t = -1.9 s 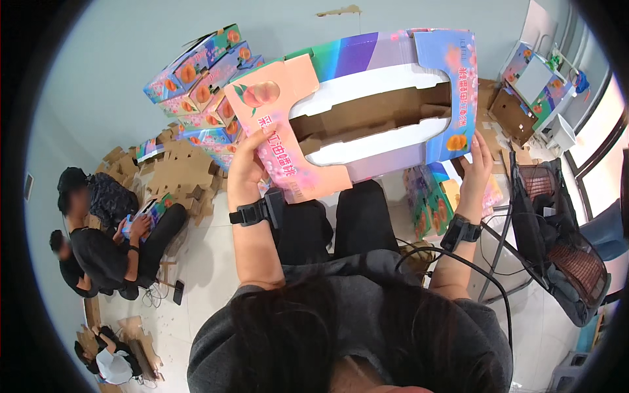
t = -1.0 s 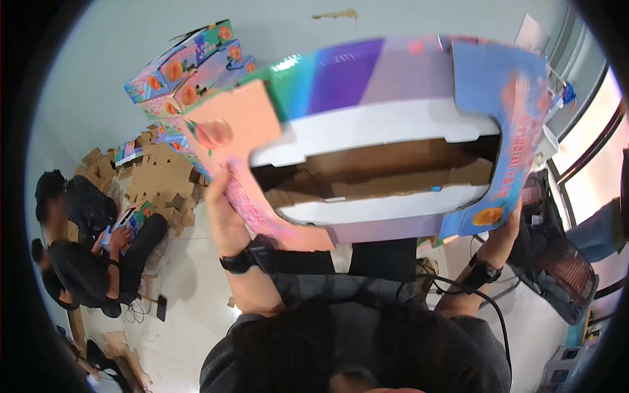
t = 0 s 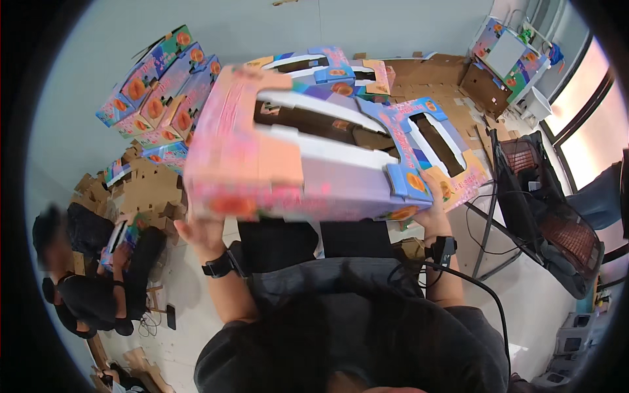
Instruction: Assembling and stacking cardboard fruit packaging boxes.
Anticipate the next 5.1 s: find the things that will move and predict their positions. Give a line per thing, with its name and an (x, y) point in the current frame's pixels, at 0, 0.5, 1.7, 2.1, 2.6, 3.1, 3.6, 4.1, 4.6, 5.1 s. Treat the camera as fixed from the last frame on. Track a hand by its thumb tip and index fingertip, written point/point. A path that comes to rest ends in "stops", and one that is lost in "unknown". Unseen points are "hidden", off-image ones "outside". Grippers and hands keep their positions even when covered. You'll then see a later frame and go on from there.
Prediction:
colorful peach box: (310, 147) (313, 137) (404, 132) (369, 77) (341, 151) (321, 106) (332, 89) (343, 114) (328, 103) (413, 125)
left hand: (177, 222)/(199, 171) (195, 193)/(219, 160) (194, 196)/(205, 193) (242, 170)/(241, 146) (220, 165)/(230, 152) (224, 157)/(239, 143) (259, 175)/(275, 144) (327, 193)/(319, 156) (350, 213)/(326, 157) (321, 182)/(324, 169)
right hand: (422, 172)/(406, 169) (429, 182)/(411, 175) (483, 185)/(475, 177) (515, 185)/(511, 163) (489, 158)/(473, 146) (391, 213)/(377, 141) (409, 170)/(403, 137) (462, 165)/(444, 144) (435, 147)/(417, 140) (505, 177)/(490, 168)

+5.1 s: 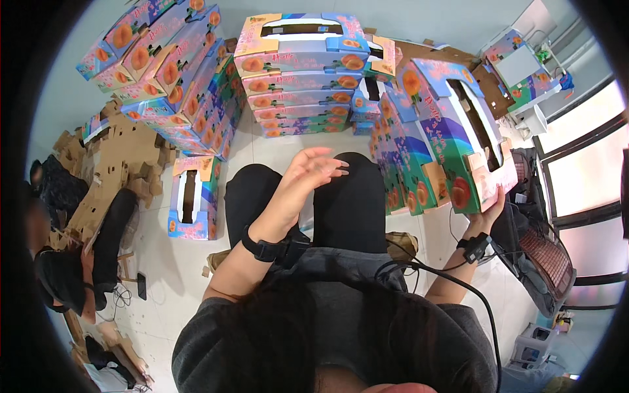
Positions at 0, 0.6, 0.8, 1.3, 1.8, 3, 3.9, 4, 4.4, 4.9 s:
colorful peach box: (460, 133) (444, 124) (440, 124) (437, 117) (437, 117) (437, 117) (445, 128) (447, 129) (450, 133) (446, 129)
left hand: (325, 165)/(327, 150) (317, 165)/(321, 158) (321, 169)/(325, 167) (323, 172)/(327, 171) (328, 176)/(332, 176) (333, 194)/(337, 189) (410, 171)/(421, 174) (409, 173)/(421, 176) (427, 184)/(425, 183) (421, 178)/(415, 180)
right hand: (501, 186)/(488, 173) (486, 176)/(472, 168) (485, 179)/(475, 175) (443, 201)/(424, 204) (440, 191)/(423, 184) (468, 183)/(462, 184) (472, 176)/(465, 172) (468, 178)/(466, 174) stops

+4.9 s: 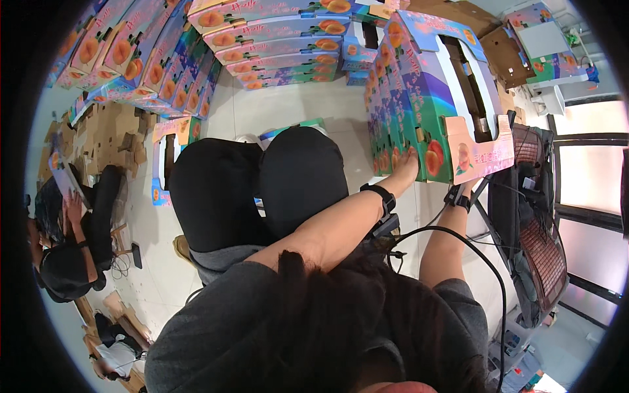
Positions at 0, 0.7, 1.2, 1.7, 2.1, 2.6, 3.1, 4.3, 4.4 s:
stack of peach boxes: (391, 126) (389, 123) (391, 103) stops
left hand: (417, 148)/(410, 147) (417, 150)/(409, 144) (418, 105)/(398, 72) (135, 165)/(138, 145) (197, 170)/(201, 167) (222, 180)/(224, 176) (209, 178)/(209, 180) unknown
right hand: (472, 154)/(475, 146) (476, 155)/(479, 149) (525, 169)/(530, 168) (367, 79)/(366, 63) (343, 100)/(343, 101) (339, 129)/(342, 132) (327, 145)/(328, 143) (291, 140)/(290, 124) (293, 140)/(293, 125)

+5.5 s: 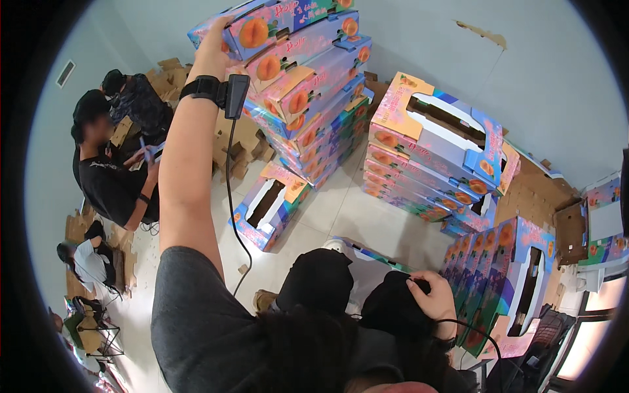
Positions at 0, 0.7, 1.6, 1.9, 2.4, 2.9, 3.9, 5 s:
colorful peach box: (270, 22) (252, 38) (328, 248) (326, 250) (344, 330) (333, 350) (369, 262) (176, 218)
left hand: (241, 27)/(232, 25) (225, 63)/(241, 65) (277, 334)/(284, 300) (276, 338)/(284, 304) (278, 351)/(287, 319) (273, 352)/(285, 333) (277, 319)/(288, 281) (160, 262)/(167, 254)
right hand: (412, 284)/(416, 276) (413, 283)/(415, 277) (453, 282)/(448, 249) (453, 277)/(479, 250) (494, 385)/(560, 288) outside/(520, 354) (491, 300)/(484, 285) (379, 294)/(379, 279)

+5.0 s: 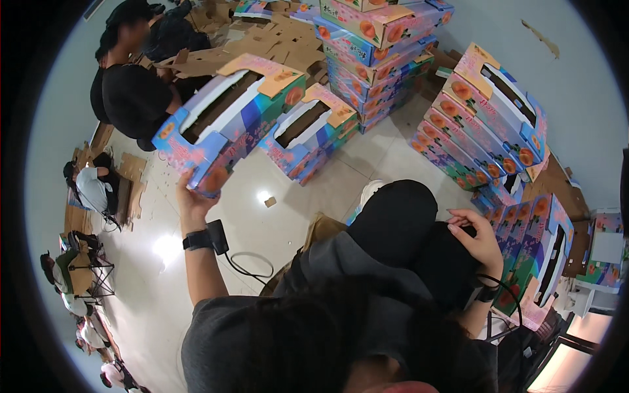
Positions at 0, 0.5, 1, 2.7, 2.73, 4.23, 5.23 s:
colorful peach box: (228, 116) (296, 96) (310, 101) (322, 114) (323, 115) (347, 131) (335, 140)
colorful peach box: (319, 157) (319, 157) (319, 157) (329, 171) (330, 172) (364, 169) (355, 178)
colorful peach box: (308, 128) (308, 128) (308, 128) (338, 144) (339, 146) (373, 153) (355, 168)
left hand: (190, 169)/(199, 163) (262, 148)/(267, 147) (271, 151)/(273, 154) (319, 161)/(310, 130) (320, 162)/(311, 131) (343, 175)/(325, 145) (264, 198)/(283, 206)
right hand: (453, 228)/(453, 212) (463, 227)/(466, 217) (463, 225)/(465, 213) (453, 226)/(458, 211) (453, 227)/(458, 211) unknown

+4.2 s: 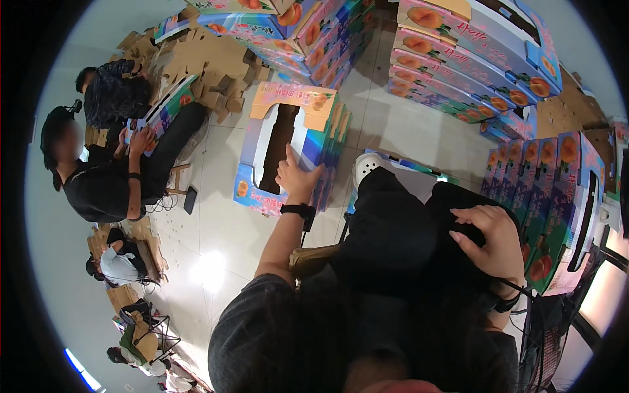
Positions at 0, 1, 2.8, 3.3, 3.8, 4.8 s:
colorful peach box: (283, 147) (281, 151) (275, 194) stops
colorful peach box: (334, 162) (332, 167) (330, 209) stops
colorful peach box: (327, 157) (324, 164) (320, 207) stops
left hand: (321, 168)/(287, 145) (259, 216)/(281, 213) (274, 220)/(291, 225) (278, 221)/(294, 226) (272, 223)/(291, 228) (297, 224)/(303, 227)

